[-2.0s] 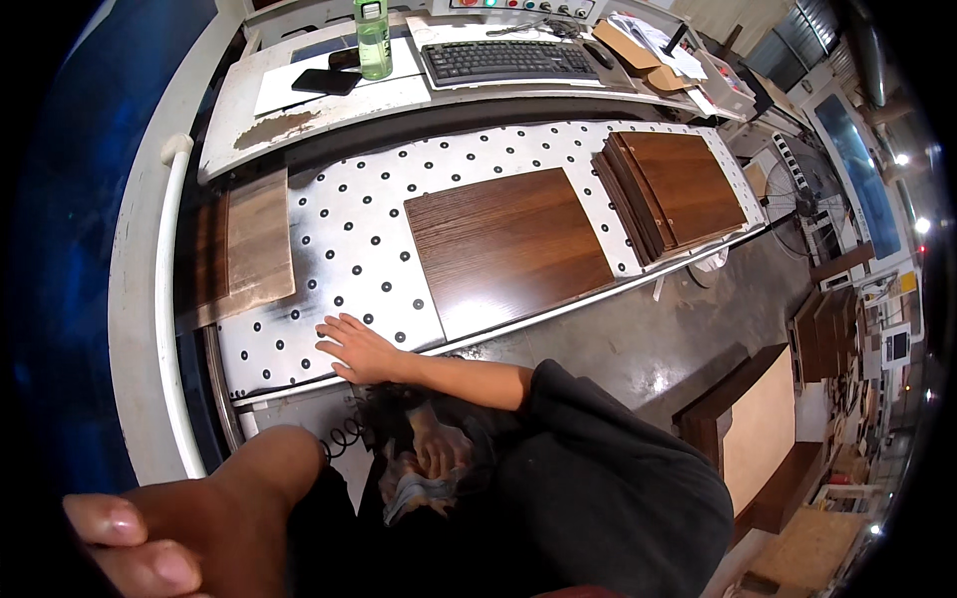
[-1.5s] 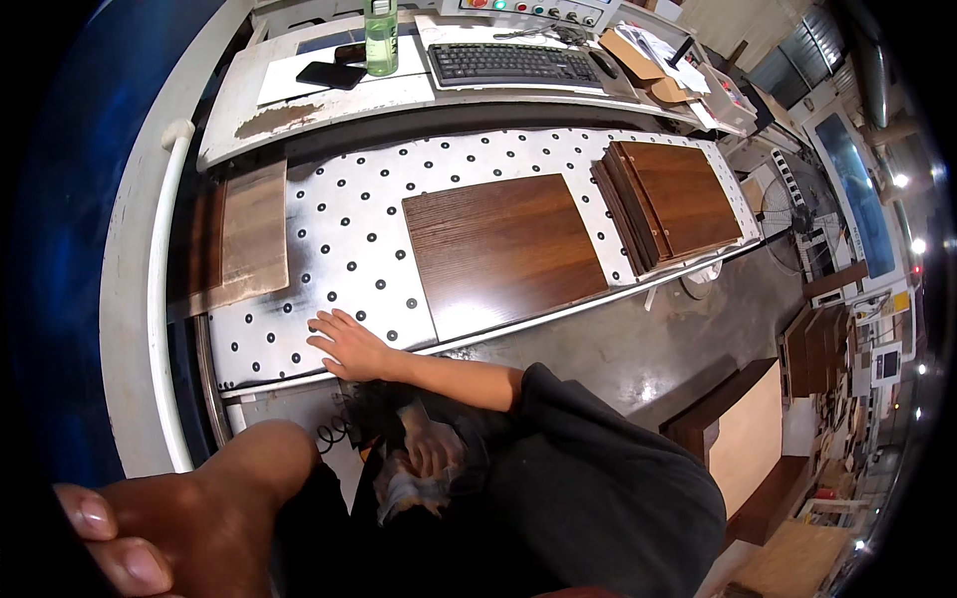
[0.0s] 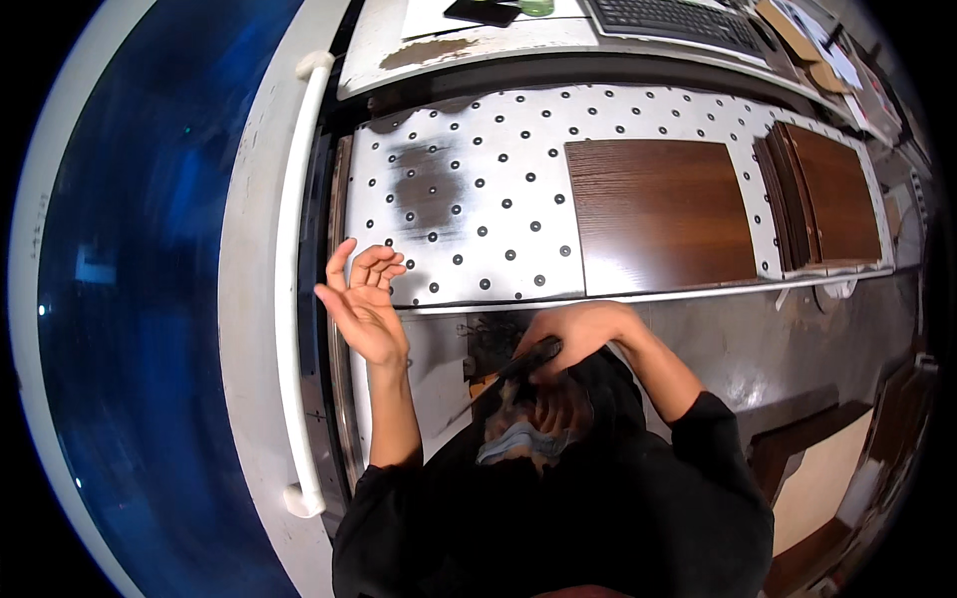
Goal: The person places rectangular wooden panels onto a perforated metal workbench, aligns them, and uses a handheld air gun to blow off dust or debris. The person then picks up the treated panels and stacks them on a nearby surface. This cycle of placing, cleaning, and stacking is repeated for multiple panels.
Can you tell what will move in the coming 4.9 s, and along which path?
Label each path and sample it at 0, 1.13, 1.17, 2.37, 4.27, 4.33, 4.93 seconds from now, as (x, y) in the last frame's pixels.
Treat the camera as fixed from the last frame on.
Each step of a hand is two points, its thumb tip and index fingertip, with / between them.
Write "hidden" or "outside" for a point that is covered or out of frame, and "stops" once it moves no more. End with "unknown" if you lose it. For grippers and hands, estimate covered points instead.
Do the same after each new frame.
black air blow gun: (531, 357) (550, 310) (552, 305) (574, 255) (413, 220) (413, 218) (351, 342)
dark brown wooden panel: hidden hidden hidden (380, 153) (436, 220) stops
left hand: (322, 289)/(367, 240) (419, 256)/(413, 281) (418, 257)/(408, 282) (414, 212)/(396, 200) (413, 239)/(423, 231) (405, 228)/(422, 226) (352, 343)/(365, 346)
right hand: (532, 378)/(511, 370) (543, 333)/(539, 328) (545, 329)/(541, 325) (562, 272)/(566, 289) (513, 234)/(522, 205) (515, 235)/(519, 207) (526, 236)/(524, 206)

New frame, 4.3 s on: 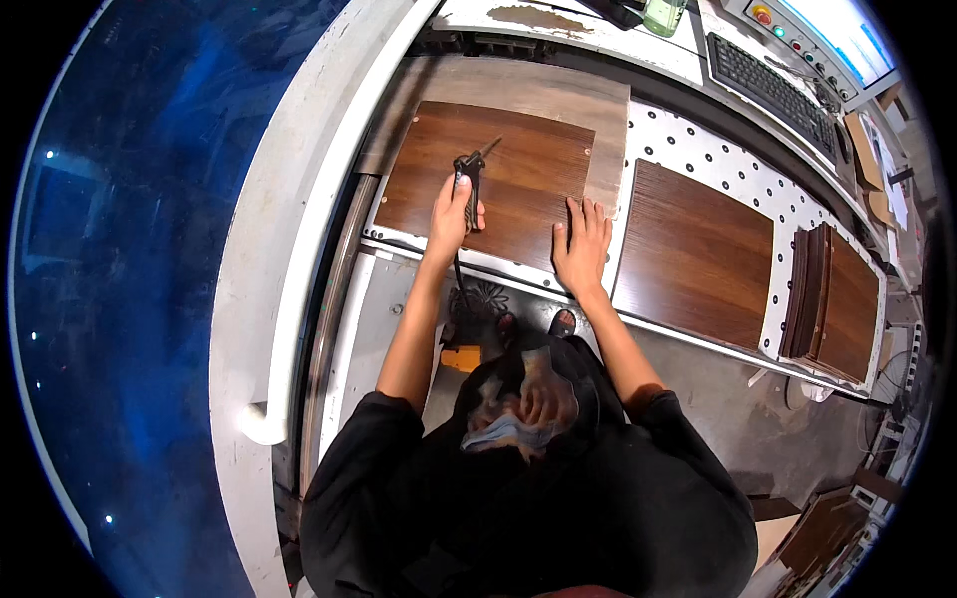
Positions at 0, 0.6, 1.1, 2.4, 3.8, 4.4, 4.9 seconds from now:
black air blow gun: (471, 170) (363, 271) (386, 155) (280, 378) stops
dark brown wooden panel: (489, 181) (487, 185) (494, 184) (497, 186) (749, 276) (834, 322) (852, 310)
worn light brown board: (547, 97) (547, 97) (547, 97) (547, 97) (547, 97) (547, 97) (534, 121)
left hand: (464, 177)/(478, 182) (367, 273)/(377, 280) (394, 156)/(401, 168) (304, 413)/(254, 397) (673, 226)/(668, 229) (656, 226)/(652, 184) (488, 165)/(454, 139)
right hand: (562, 226)/(574, 201) (571, 230)/(580, 201) (569, 230)/(577, 202) (574, 285)/(591, 253) (776, 395)/(783, 383) (808, 365)/(813, 391) (833, 358)/(845, 375)

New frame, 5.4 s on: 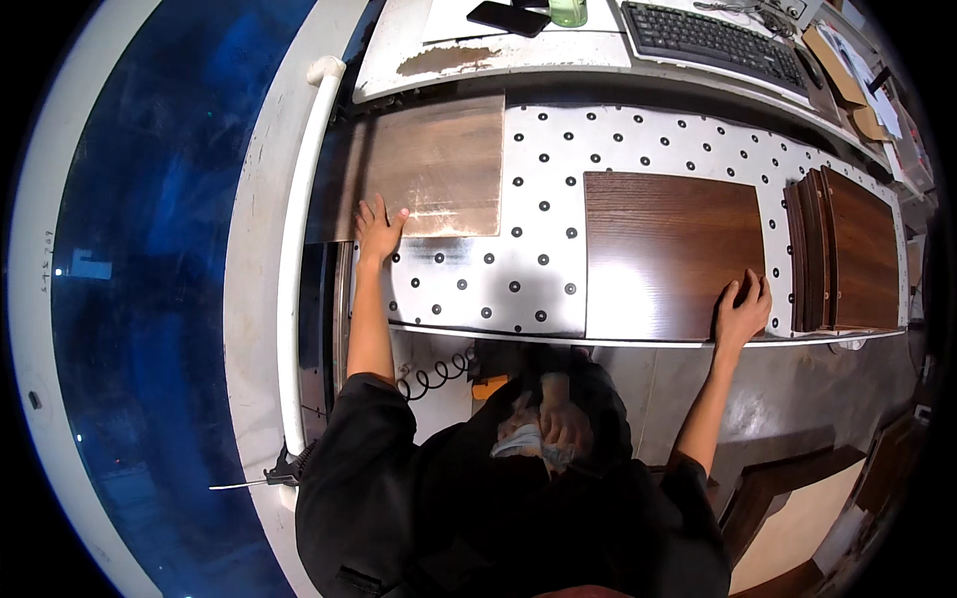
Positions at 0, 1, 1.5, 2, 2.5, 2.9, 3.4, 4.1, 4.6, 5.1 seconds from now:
dark brown wooden panel: (674, 256) (673, 261) (622, 258) (412, 213) (404, 196) (386, 163) (367, 167) (381, 165) (377, 173) (376, 178)
worn light brown board: (426, 169) (418, 172) (418, 172) (418, 172) (418, 172) (418, 172) (418, 172) (434, 169) (441, 167) (447, 173)
left hand: (407, 212)/(376, 195) (589, 294)/(582, 255) (541, 297)/(528, 267) (413, 289)/(365, 288) (431, 254)/(380, 265) (404, 211)/(359, 220) (367, 216)/(340, 214) (380, 214)/(342, 222) (374, 220)/(340, 226) (374, 223)/(340, 229)
right hand: (736, 284)/(753, 270) (751, 280)/(761, 273) (713, 279)/(717, 274) (569, 285)/(566, 266) (566, 284)/(562, 273) (569, 280)/(565, 270) (569, 280)/(567, 270) (479, 236)/(476, 196) (448, 242)/(446, 205) (394, 237)/(405, 194)

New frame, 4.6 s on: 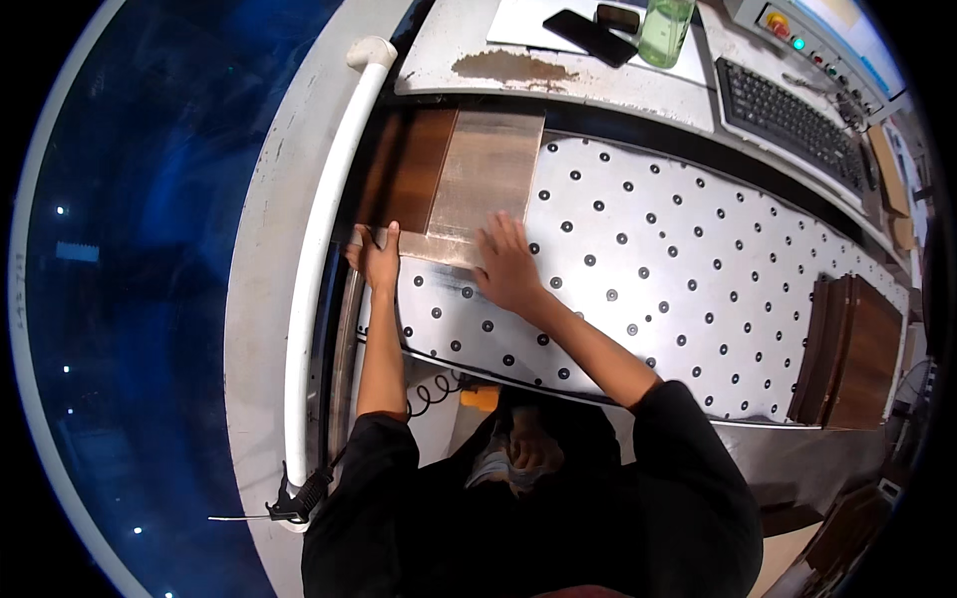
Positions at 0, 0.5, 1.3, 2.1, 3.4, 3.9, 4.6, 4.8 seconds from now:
worn light brown board: (483, 187) (486, 188) (484, 187) (500, 213) stops
stack of dark brown wooden panels: (851, 354) (851, 354) (851, 354) (851, 354) (851, 354) (845, 345) (837, 372) (829, 398)
left hand: (396, 226)/(357, 224) (396, 230)/(356, 228) (402, 224)/(362, 225) (392, 216)/(361, 211) (834, 330)/(806, 298) (826, 331)/(794, 303) (815, 341)/(793, 324) (815, 362)/(793, 343)
right hand: (477, 270)/(481, 230) (418, 253)/(437, 207) (421, 249)/(437, 205) (540, 393)/(544, 367) (878, 408)/(882, 395) (881, 369)/(866, 344) (866, 418)/(850, 394) (844, 459)/(833, 442)

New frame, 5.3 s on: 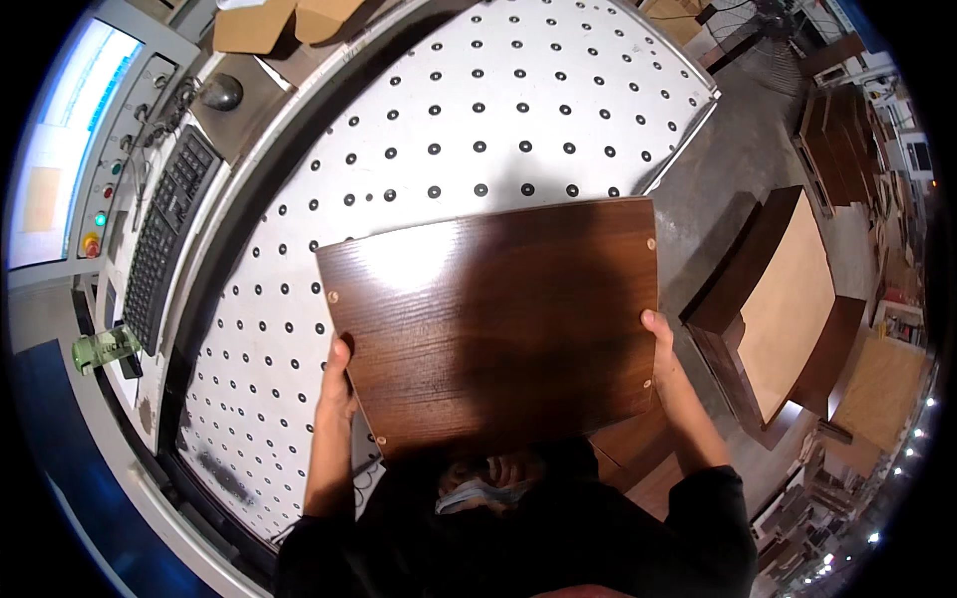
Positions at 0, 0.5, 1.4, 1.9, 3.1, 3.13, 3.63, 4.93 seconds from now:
stack of dark brown wooden panels: (493, 321) (473, 265) (459, 251) (469, 228) (465, 219) (468, 222) (472, 246) (534, 271)
left hand: (339, 343)/(362, 314) (291, 331)/(290, 250) (257, 410)/(257, 263) (270, 324)/(304, 259) (250, 324)/(273, 276) (247, 329)/(270, 279) (265, 376)/(254, 290) (407, 290)/(372, 240)
right hand: (645, 314)/(615, 293) (659, 281)/(631, 221) (650, 285)/(656, 201) (665, 284)/(650, 195) (650, 273)/(642, 205) (650, 274)/(641, 202) (648, 303)/(639, 205) (677, 334)/(675, 198)

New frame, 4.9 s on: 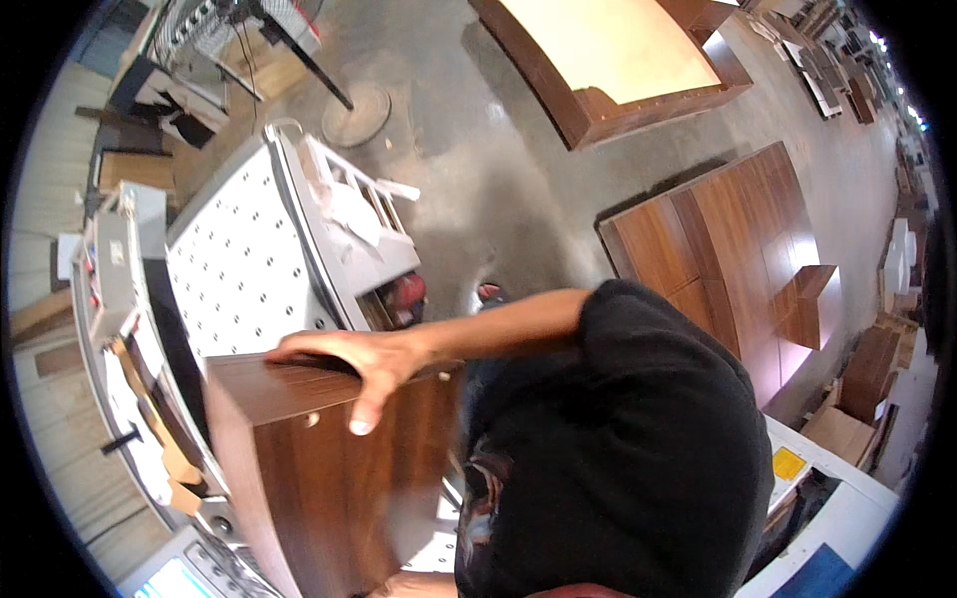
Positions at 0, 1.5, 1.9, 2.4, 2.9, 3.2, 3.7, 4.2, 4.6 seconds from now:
stack of dark brown wooden panels: (329, 471) outside outside outside outside outside outside outside outside
left hand: (339, 522)/(324, 503) outside outside outside outside outside outside outside outside
right hand: (367, 433)/(270, 365) outside outside outside outside outside outside outside outside

